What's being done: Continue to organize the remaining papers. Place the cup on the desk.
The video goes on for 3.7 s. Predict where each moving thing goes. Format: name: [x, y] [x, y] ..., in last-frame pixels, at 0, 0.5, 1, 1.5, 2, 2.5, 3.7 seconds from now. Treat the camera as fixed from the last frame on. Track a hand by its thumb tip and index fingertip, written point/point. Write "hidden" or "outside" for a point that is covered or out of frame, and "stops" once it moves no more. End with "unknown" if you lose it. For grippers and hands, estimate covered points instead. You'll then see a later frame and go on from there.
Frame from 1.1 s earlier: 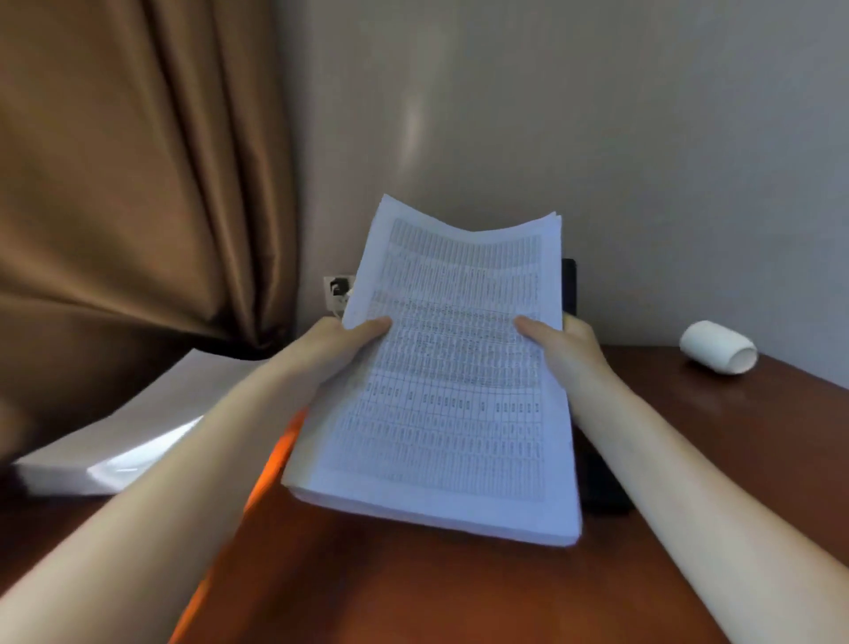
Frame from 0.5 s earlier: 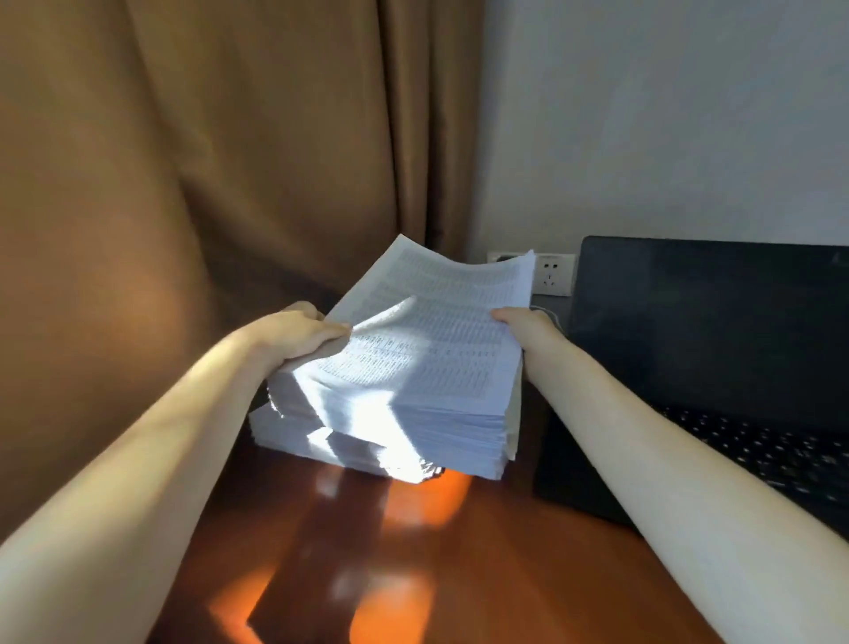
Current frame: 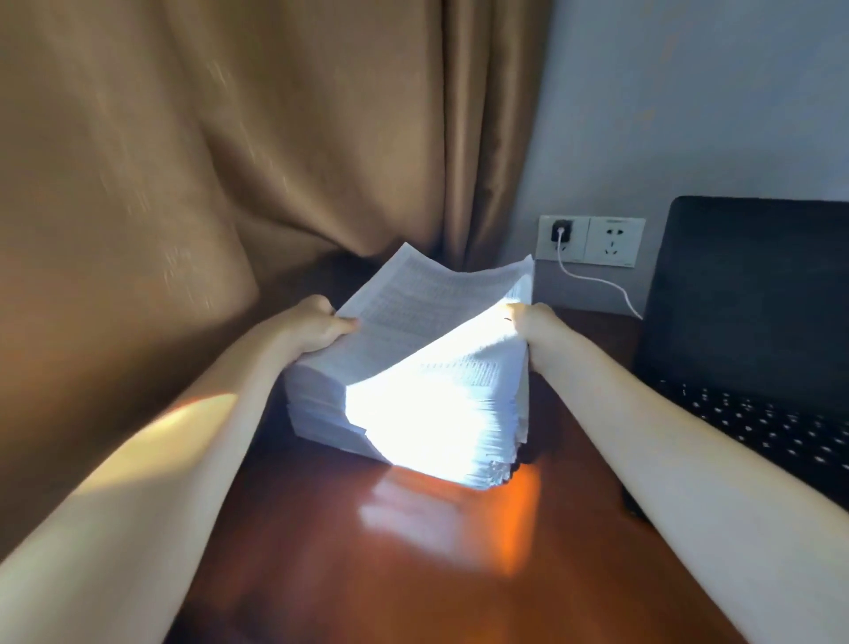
stack of printed papers: [427, 352] [427, 371] [426, 371] [389, 340] [389, 340] hidden hidden
left hand: [361, 319]/[342, 332] [364, 349]/[355, 358] [359, 360]/[356, 341] [586, 386]/[569, 368] outside outside outside
right hand: [496, 313]/[498, 317] [493, 344]/[505, 335] [487, 355]/[512, 346] [662, 404]/[653, 423] outside outside outside

